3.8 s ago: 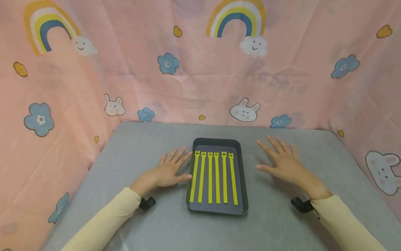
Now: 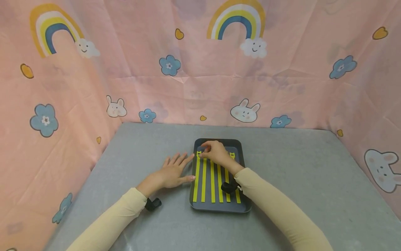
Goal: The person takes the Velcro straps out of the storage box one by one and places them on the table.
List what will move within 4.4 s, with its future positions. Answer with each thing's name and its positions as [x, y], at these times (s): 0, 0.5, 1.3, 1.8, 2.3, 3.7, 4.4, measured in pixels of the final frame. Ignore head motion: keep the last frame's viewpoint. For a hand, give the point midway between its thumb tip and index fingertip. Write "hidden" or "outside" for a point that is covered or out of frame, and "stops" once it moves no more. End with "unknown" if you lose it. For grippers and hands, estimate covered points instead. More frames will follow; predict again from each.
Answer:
yellow Velcro strap: [197, 176] [197, 176] [197, 176] [197, 176] [196, 176] [197, 170] [198, 164]
right hand: [206, 150] [205, 151] [204, 153] [204, 154] [203, 155] [203, 145] [204, 139]

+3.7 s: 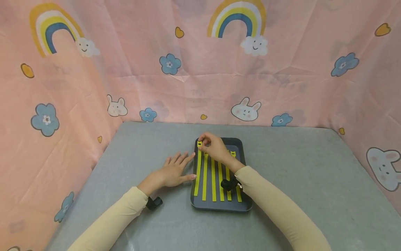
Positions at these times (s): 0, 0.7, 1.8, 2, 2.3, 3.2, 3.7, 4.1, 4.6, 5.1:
yellow Velcro strap: [198, 169] [198, 163] [206, 148] [210, 144] [217, 140] [252, 140] [263, 146] [263, 155] [260, 163] [259, 171]
right hand: [204, 144] [204, 138] [213, 124] [217, 121] [227, 117] [261, 115] [271, 119] [270, 127] [265, 137] [262, 144]

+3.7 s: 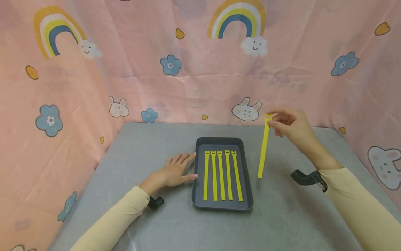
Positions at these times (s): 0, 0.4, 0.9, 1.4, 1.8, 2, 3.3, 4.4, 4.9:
yellow Velcro strap: [264, 146] [262, 154] [260, 162] [259, 170] [257, 171] [257, 170] [254, 171] stops
right hand: [271, 118] [270, 127] [266, 136] [263, 143] [262, 144] [261, 144] [255, 148] [254, 151] [254, 151]

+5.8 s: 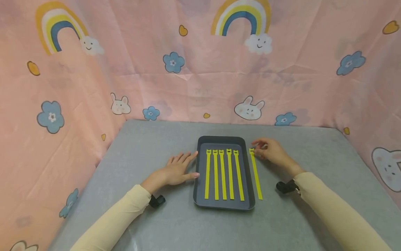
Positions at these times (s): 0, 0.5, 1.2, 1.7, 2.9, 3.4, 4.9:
right hand: [258, 147] [255, 138] [242, 135] [230, 137] [214, 148] [213, 151] [212, 152]

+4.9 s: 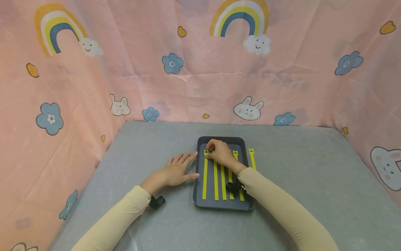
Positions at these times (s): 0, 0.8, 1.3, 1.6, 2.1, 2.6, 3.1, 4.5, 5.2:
yellow Velcro strap: [205, 174] [205, 174] [205, 173] [204, 170] [204, 164] [204, 162] [204, 159] [208, 146] [220, 142]
right hand: [212, 153] [211, 152] [212, 150] [212, 147] [211, 141] [211, 138] [211, 135] [216, 124] [230, 120]

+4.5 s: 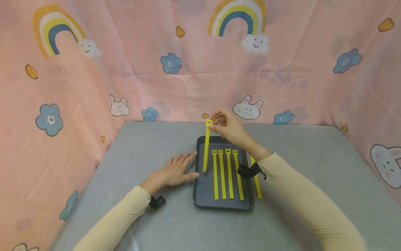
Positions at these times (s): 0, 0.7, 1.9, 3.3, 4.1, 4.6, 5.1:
yellow Velcro strap: [207, 146] [219, 141] [256, 147] [271, 171] [267, 169] [265, 169] [264, 169]
right hand: [215, 123] [229, 119] [266, 122] [274, 144] [271, 140] [268, 141] [267, 143]

